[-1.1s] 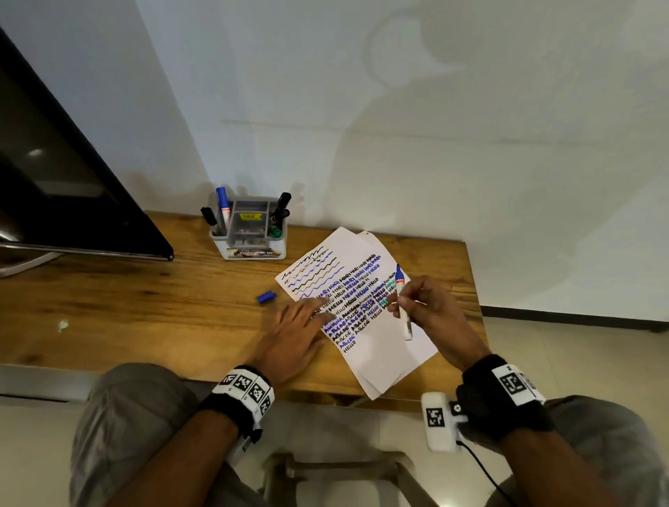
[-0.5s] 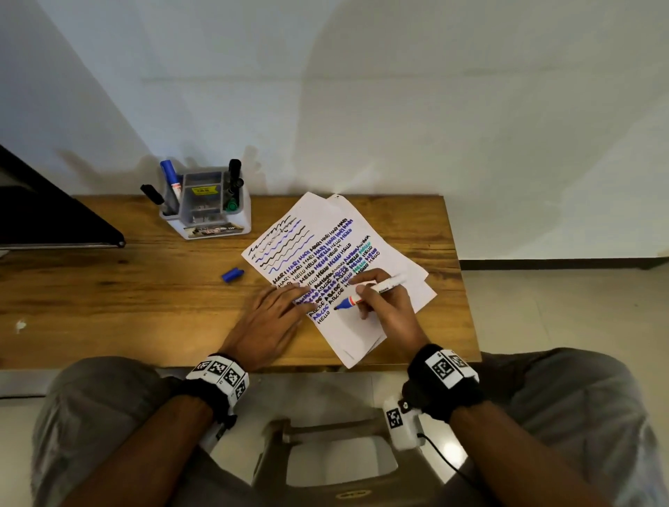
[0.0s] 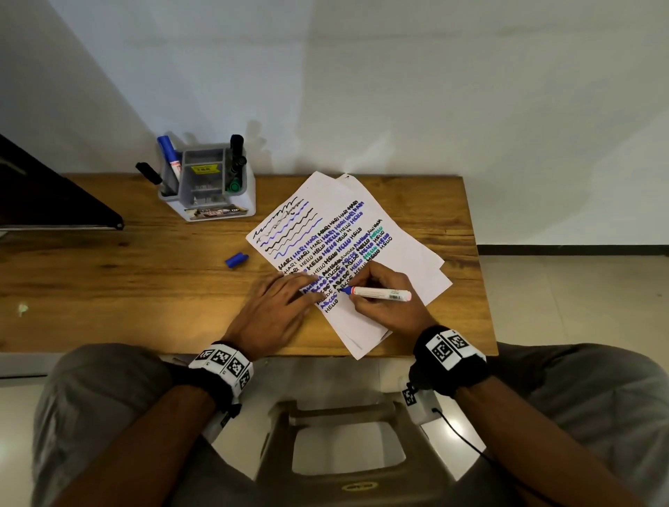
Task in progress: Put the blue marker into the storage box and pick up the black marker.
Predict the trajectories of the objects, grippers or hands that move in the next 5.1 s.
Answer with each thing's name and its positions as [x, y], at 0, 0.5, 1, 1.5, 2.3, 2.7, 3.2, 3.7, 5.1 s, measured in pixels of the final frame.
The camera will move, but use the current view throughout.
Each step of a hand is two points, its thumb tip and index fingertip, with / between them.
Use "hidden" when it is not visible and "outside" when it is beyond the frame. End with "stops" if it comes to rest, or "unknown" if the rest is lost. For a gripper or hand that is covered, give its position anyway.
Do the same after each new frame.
blue marker with white barrel: [377, 294] [375, 296] [374, 297] [377, 295] [378, 295] [379, 295] [382, 294] [383, 292] [368, 260]
blue marker cap: [236, 259] [236, 259] [236, 259] [236, 259] [236, 259] [236, 259] [236, 259] [236, 259] [251, 255]
left hand: [305, 309]/[319, 294] [305, 310]/[320, 293] [305, 310]/[320, 294] [305, 309]/[320, 294] [305, 309]/[320, 294] [305, 309]/[320, 294] [305, 309]/[321, 293] [306, 309]/[321, 294] [256, 262]/[253, 250]
right hand: [350, 296]/[355, 287] [347, 297]/[353, 293] [348, 301]/[354, 297] [351, 297]/[357, 291] [351, 298]/[357, 292] [353, 296]/[360, 292] [355, 294]/[363, 291] [357, 293]/[364, 290] [352, 264]/[352, 255]

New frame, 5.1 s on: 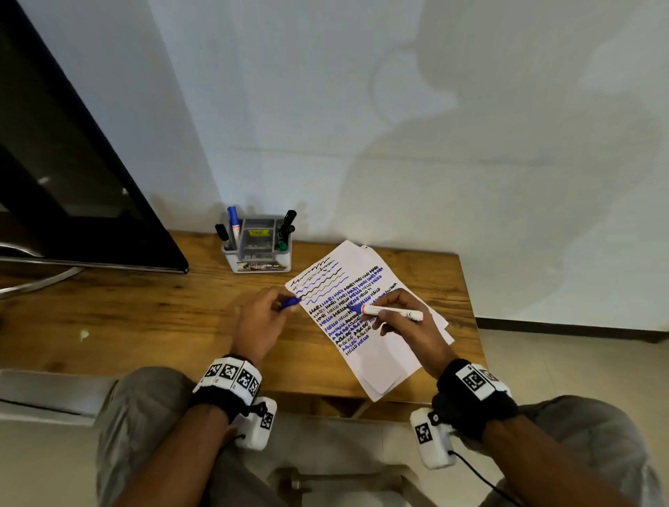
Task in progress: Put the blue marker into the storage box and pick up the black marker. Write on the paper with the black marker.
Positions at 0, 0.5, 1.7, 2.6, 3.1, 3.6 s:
blue marker with white barrel: [387, 312] [368, 311] [326, 317] [241, 221] [230, 231] [230, 231]
blue marker cap: [290, 302] [311, 316] [298, 313] [245, 202] [226, 216] [226, 216]
left hand: [296, 307]/[293, 297] [316, 325]/[317, 308] [302, 319]/[305, 306] [273, 315]/[254, 289] [271, 315]/[259, 292] [326, 346]/[317, 315]
right hand: [379, 309]/[376, 305] [364, 312]/[361, 305] [328, 314]/[328, 328] [234, 212]/[233, 215] [309, 238]/[300, 234] [413, 345]/[415, 320]

